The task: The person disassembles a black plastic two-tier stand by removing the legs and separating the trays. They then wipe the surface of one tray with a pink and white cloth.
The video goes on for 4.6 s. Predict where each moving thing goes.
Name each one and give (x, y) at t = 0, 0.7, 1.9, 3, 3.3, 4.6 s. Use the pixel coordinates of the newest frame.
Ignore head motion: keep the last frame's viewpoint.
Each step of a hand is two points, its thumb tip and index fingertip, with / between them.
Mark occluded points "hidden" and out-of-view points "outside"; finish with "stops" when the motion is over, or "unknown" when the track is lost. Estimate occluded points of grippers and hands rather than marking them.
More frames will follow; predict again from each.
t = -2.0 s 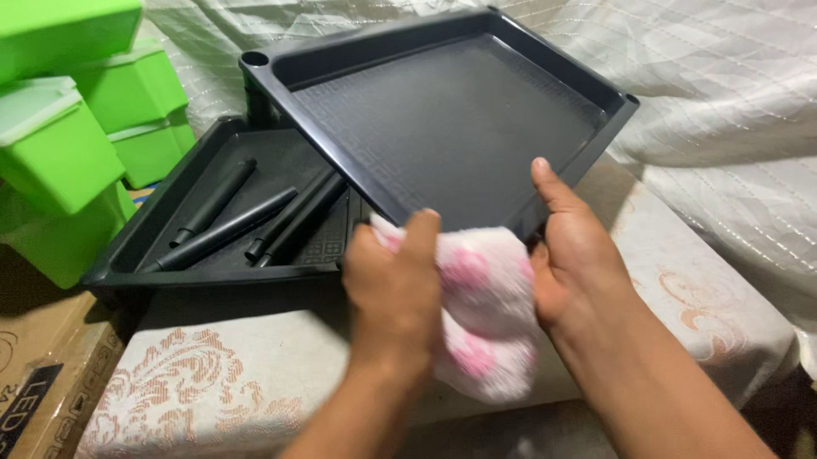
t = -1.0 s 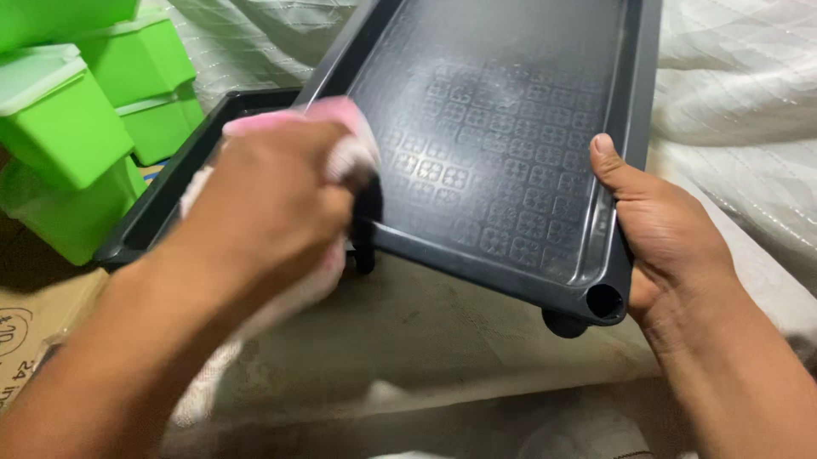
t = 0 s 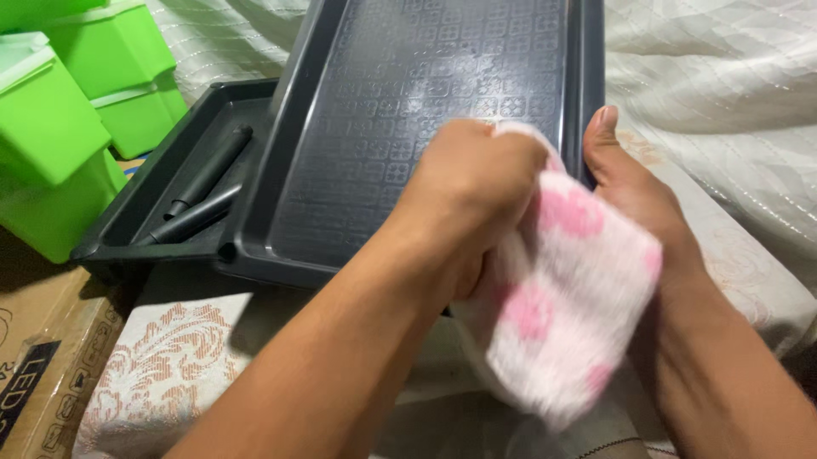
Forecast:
black plastic tray with wheels: (428, 96) (455, 85) (401, 140) (484, 96) (462, 92) (544, 120)
pink and white cloth: (562, 274) (551, 308) (549, 218) (399, 273) (467, 257) (358, 252)
left hand: (521, 161)/(536, 179) (606, 183)/(579, 206) (568, 95)/(586, 99) (438, 257)/(430, 254) (591, 294)/(571, 292) (311, 132)/(355, 130)
right hand: (610, 114)/(537, 144) (644, 106)/(578, 126) (587, 204)/(536, 202) (662, 104)/(590, 138) (644, 115)/(580, 142) (675, 131)/(633, 147)

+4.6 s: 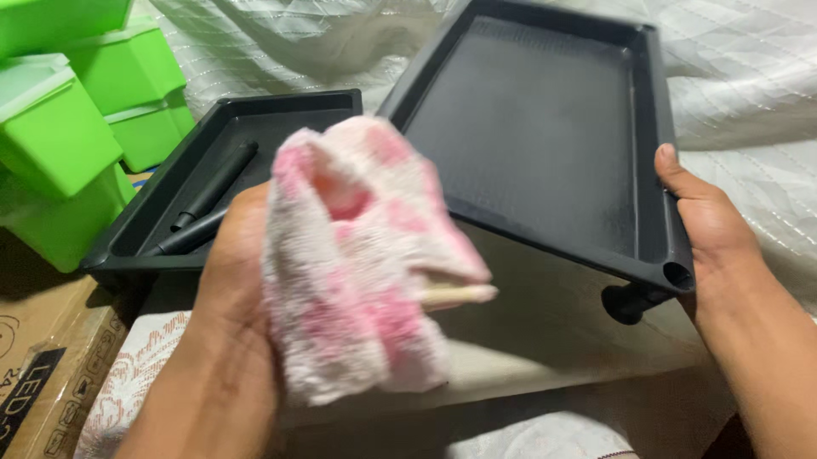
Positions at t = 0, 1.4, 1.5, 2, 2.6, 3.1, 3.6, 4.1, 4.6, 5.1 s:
black plastic tray with wheels: (543, 134) (495, 168) (500, 167) (502, 166) (508, 171) (511, 166) (504, 165) (508, 170) (506, 170) (498, 168)
pink and white cloth: (364, 261) (488, 267) (465, 256) (494, 268) (423, 244) (510, 265) (477, 250) (435, 234) (528, 270) (467, 247)
left hand: (320, 146)/(363, 143) (520, 309)/(548, 269) (483, 295)/(512, 255) (571, 323)/(569, 281) (467, 253)/(451, 255) (555, 299)/(543, 281) (548, 278)/(527, 279) (485, 249)/(459, 250) (595, 306)/(587, 291) (536, 274)/(520, 272)
right hand: (668, 146)/(628, 161) (618, 233)/(585, 244) (623, 234)/(589, 244) (625, 237)/(584, 245) (627, 237)/(590, 247) (631, 236)/(592, 245) (629, 238)/(594, 244) (633, 237)/(594, 248) (635, 235)/(596, 253) (629, 231)/(592, 240)

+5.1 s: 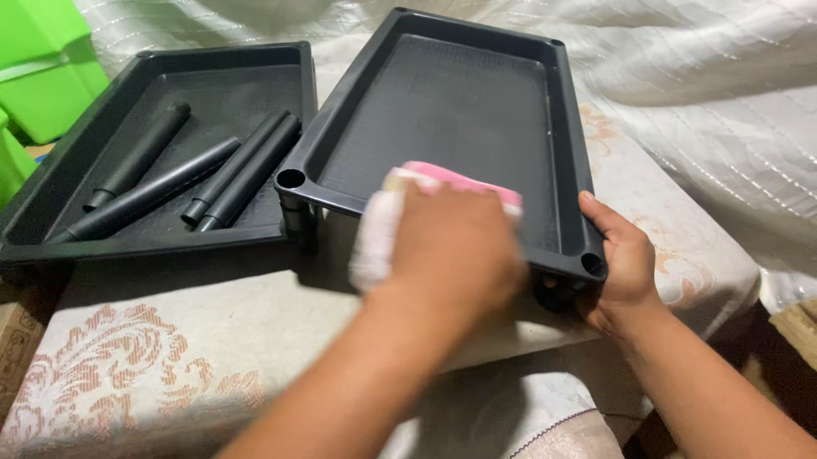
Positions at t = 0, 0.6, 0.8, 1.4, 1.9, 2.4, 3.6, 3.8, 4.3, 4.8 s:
black plastic tray with wheels: (457, 128) (460, 130) (460, 126) (448, 125) (448, 125) (448, 125) (485, 135) (501, 154) (491, 166) (487, 160)
pink and white cloth: (428, 217) (372, 190) (367, 193) (498, 226) (481, 189) (543, 116) (507, 150) (515, 166) (469, 187) (479, 133)
left hand: (499, 243)/(483, 241) (409, 223)/(397, 195) (427, 227)/(415, 191) (454, 103)/(483, 116) (448, 111)/(476, 107) (335, 137)/(354, 150) (387, 199)/(373, 226) (414, 226)/(403, 235) (346, 198)/(393, 211) (358, 200)/(401, 226)
right hand: (591, 197)/(556, 207) (591, 200)/(557, 214) (591, 199)/(554, 211) (637, 125)/(617, 153) (566, 94)/(510, 101) outside (459, 170)/(465, 134) (457, 200)/(451, 172) (424, 253)/(400, 206) (422, 164)/(416, 135)

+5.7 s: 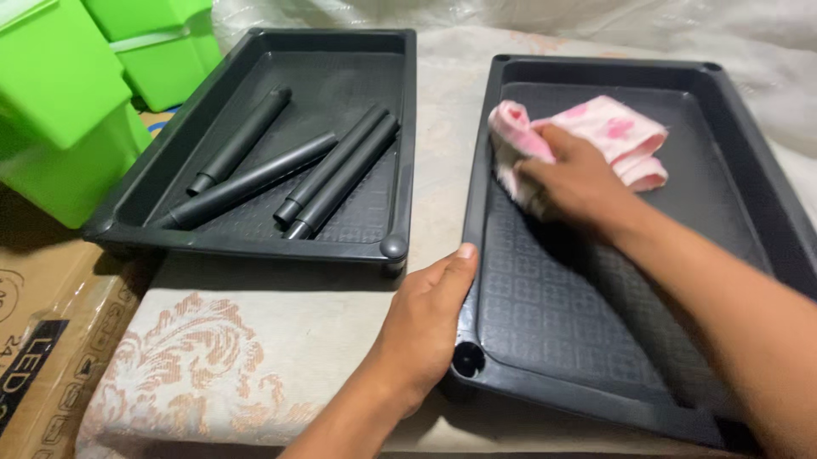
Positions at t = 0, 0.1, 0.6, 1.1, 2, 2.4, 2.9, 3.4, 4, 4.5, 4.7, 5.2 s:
black plastic tray with wheels: (632, 217) (636, 219) (643, 216) (633, 216) (635, 226) (616, 219) (617, 226) (643, 244) (648, 246) (639, 252) (629, 249) (630, 244)
pink and white cloth: (581, 147) (574, 159) (563, 239) (580, 149) (534, 222) (531, 140) (532, 206) (535, 242) (550, 298) (516, 306) (505, 311) (479, 286)
left hand: (469, 247)/(486, 295) (466, 247)/(495, 287) (464, 247)/(506, 265) (469, 244)/(498, 272) (434, 274)/(462, 300) (439, 282)/(449, 330) (433, 272)/(450, 319) (482, 402)/(457, 375) (482, 393)/(462, 349) (469, 382)/(451, 348) (477, 388)/(457, 368) (478, 380)/(463, 355)
right hand: (518, 164)/(512, 136) (532, 191)/(521, 163) (551, 295)/(523, 252) (533, 165)/(525, 147) (455, 241)/(451, 195) (466, 136)/(463, 139) (455, 218)/(453, 200) (445, 262)/(453, 220) (534, 361)/(538, 291) (514, 257)/(494, 263) (504, 259)/(475, 290) (460, 318)/(486, 302)

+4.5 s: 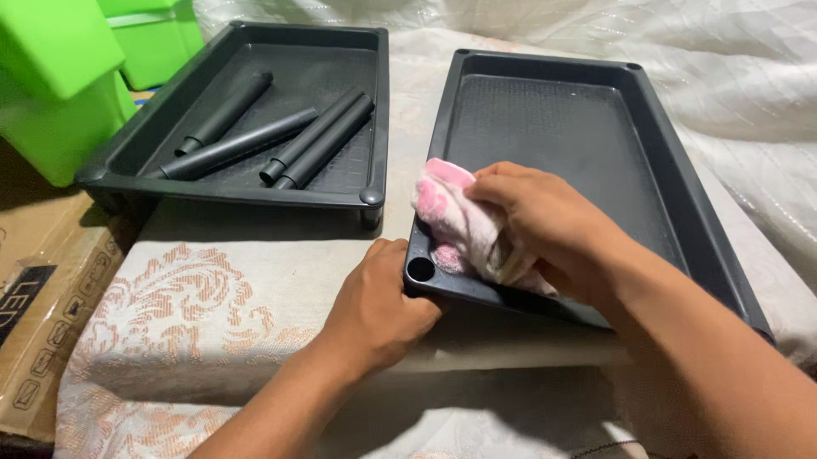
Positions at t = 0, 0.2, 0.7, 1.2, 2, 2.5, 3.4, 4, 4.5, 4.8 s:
black plastic tray with wheels: (562, 172) (555, 170) (555, 167) (546, 172) (548, 173) (549, 171) (539, 166) (544, 174) (582, 169) (612, 167)
pink and white cloth: (472, 227) (463, 228) (442, 209) (512, 238) (602, 155) (481, 215) (440, 103) (428, 176) (455, 172) (503, 175)
left hand: (436, 293)/(421, 272) (443, 295)/(427, 287) (444, 289)/(432, 277) (438, 288)/(427, 279) (437, 288)/(426, 279) (433, 295)/(427, 281) (426, 294)/(412, 279) (427, 288)/(425, 267) (513, 342)/(490, 329) (457, 218)/(478, 232)
right hand: (468, 183)/(454, 196) (459, 181)/(440, 217) (426, 232)/(448, 225) (504, 261)/(499, 223) (550, 173)/(559, 177) (475, 256)/(464, 237) (427, 122)/(425, 107) (418, 231)/(394, 188) (455, 212)/(475, 161) (508, 225)/(520, 177)

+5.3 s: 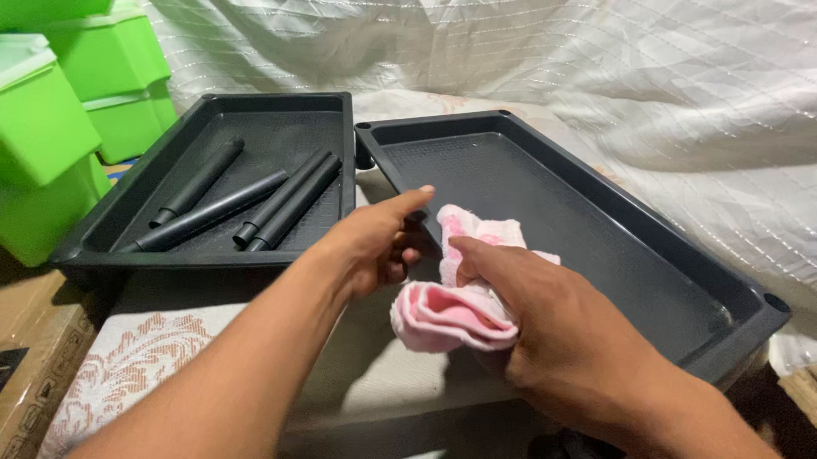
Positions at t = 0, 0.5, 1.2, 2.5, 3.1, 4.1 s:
black plastic tray with wheels: (549, 229) (584, 203) (499, 180) (518, 213) (545, 220) (529, 211)
pink and white cloth: (466, 287) (520, 258) (572, 206) (526, 224) (448, 239) (518, 233)
left hand: (429, 190)/(422, 227) (450, 187)/(450, 202) (513, 237)/(536, 250) (364, 266)/(378, 300) (393, 268)/(399, 286) (383, 254)/(387, 286)
right hand: (511, 338)/(450, 246) (536, 316)/(503, 217) (562, 238)/(587, 226) (515, 226)/(545, 274) (434, 236)/(457, 282) (510, 224)/(532, 262)

